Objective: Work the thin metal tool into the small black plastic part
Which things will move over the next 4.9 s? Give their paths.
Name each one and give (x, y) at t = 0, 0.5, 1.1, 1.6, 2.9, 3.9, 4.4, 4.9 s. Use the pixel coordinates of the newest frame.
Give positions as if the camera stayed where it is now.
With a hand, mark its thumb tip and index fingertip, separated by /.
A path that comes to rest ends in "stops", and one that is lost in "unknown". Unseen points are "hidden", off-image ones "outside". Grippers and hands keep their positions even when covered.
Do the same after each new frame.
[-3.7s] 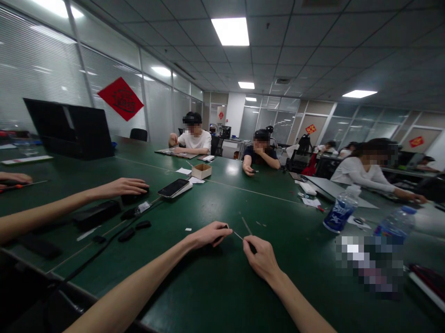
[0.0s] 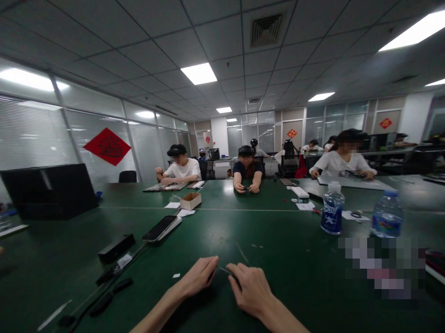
thin metal tool with black handle: (227, 271) (228, 278) (230, 275) (231, 273) (230, 273) (230, 278) stops
left hand: (218, 264)/(216, 274) (220, 264)/(215, 282) (212, 252)/(212, 277) (217, 256)/(217, 280) (217, 256)/(217, 278) (219, 259)/(216, 282) (221, 271)/(218, 284) unknown
right hand: (233, 278)/(229, 270) (235, 285)/(232, 282) (236, 281)/(232, 279) (237, 279)/(232, 275) (236, 280)/(231, 276) (236, 285)/(232, 282) (237, 287)/(234, 285) (237, 288)/(235, 286)

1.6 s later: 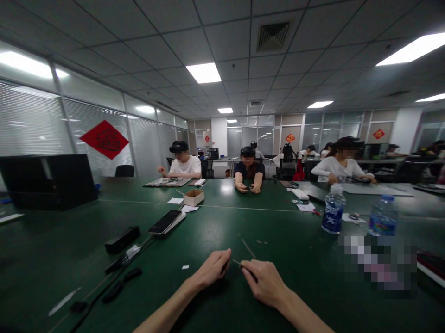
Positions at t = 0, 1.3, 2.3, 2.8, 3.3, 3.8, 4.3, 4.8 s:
thin metal tool with black handle: (241, 265) (240, 264) (241, 269) (241, 270) (241, 271) (235, 297) (244, 269) (243, 269)
left hand: (228, 248)/(227, 271) (228, 248)/(228, 269) (230, 251)/(227, 273) (233, 261)/(228, 274) unknown
right hand: (247, 270)/(242, 267) (246, 270)/(241, 267) (247, 275)/(242, 273) (247, 277)/(244, 276) (248, 278)/(245, 276) (241, 300)/(240, 298) (250, 274)/(247, 277) (248, 275)/(247, 279)

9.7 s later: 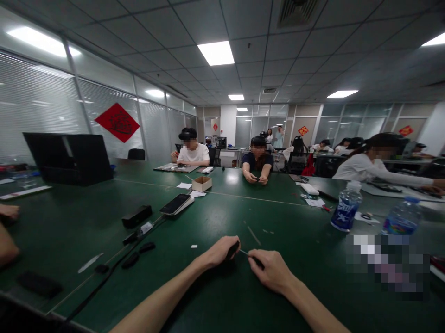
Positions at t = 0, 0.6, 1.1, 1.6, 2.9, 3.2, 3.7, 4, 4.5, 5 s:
thin metal tool with black handle: (249, 254) (250, 251) (248, 251) (249, 256) (249, 256) (249, 257) (222, 290) (252, 250) (249, 251) (249, 252)
left hand: (238, 235)/(238, 253) (239, 235)/(238, 253) (241, 238)/(238, 250) (243, 243)/(240, 262) (241, 238)/(237, 255) (242, 241)/(236, 259) (236, 230)/(235, 248) (235, 231)/(235, 250) (238, 234)/(239, 253) (240, 237)/(237, 253)
right hand: (253, 260)/(249, 260) (253, 255)/(250, 257) (252, 257)/(248, 253) (256, 262)/(251, 262) (254, 260)/(251, 261) (255, 262)/(252, 264) (233, 296)/(233, 294) (256, 254)/(252, 258) stops

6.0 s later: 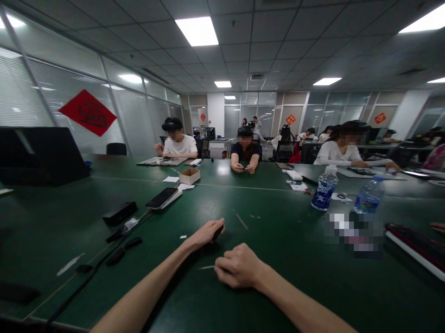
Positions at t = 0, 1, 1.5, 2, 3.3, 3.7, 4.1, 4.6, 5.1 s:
small black plastic part: (218, 232) (220, 237) (221, 240) (220, 241) (221, 239) (220, 241) (220, 240) (219, 235) (220, 236)
thin metal tool with black handle: (213, 266) (236, 238) (234, 237) (235, 244) (235, 238) (235, 241) (235, 242) (222, 254) (235, 237)
left hand: (223, 219)/(223, 234) (226, 223)/(225, 238) (226, 223)/(226, 236) (228, 227)/(224, 243) (228, 225)/(226, 239) (229, 228)/(224, 244) (229, 229)/(224, 246) (225, 221)/(225, 236) (226, 221)/(225, 237)
right hand: (221, 272)/(223, 272) (239, 240)/(238, 244) (237, 242)/(235, 240) (236, 253)/(237, 256) (238, 241)/(240, 245) (239, 244)/(240, 248) (240, 244)/(241, 247) (227, 259)/(230, 261) (238, 239)/(237, 244)

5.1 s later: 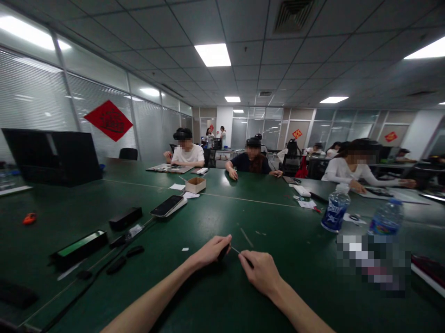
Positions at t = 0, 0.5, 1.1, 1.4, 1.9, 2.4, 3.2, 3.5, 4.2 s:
right hand: (243, 257)/(241, 262) (243, 258)/(242, 262) (243, 261)/(241, 263) (243, 262)/(240, 263) (242, 262)/(239, 261) (242, 258)/(239, 260) (240, 258)/(239, 256) stops

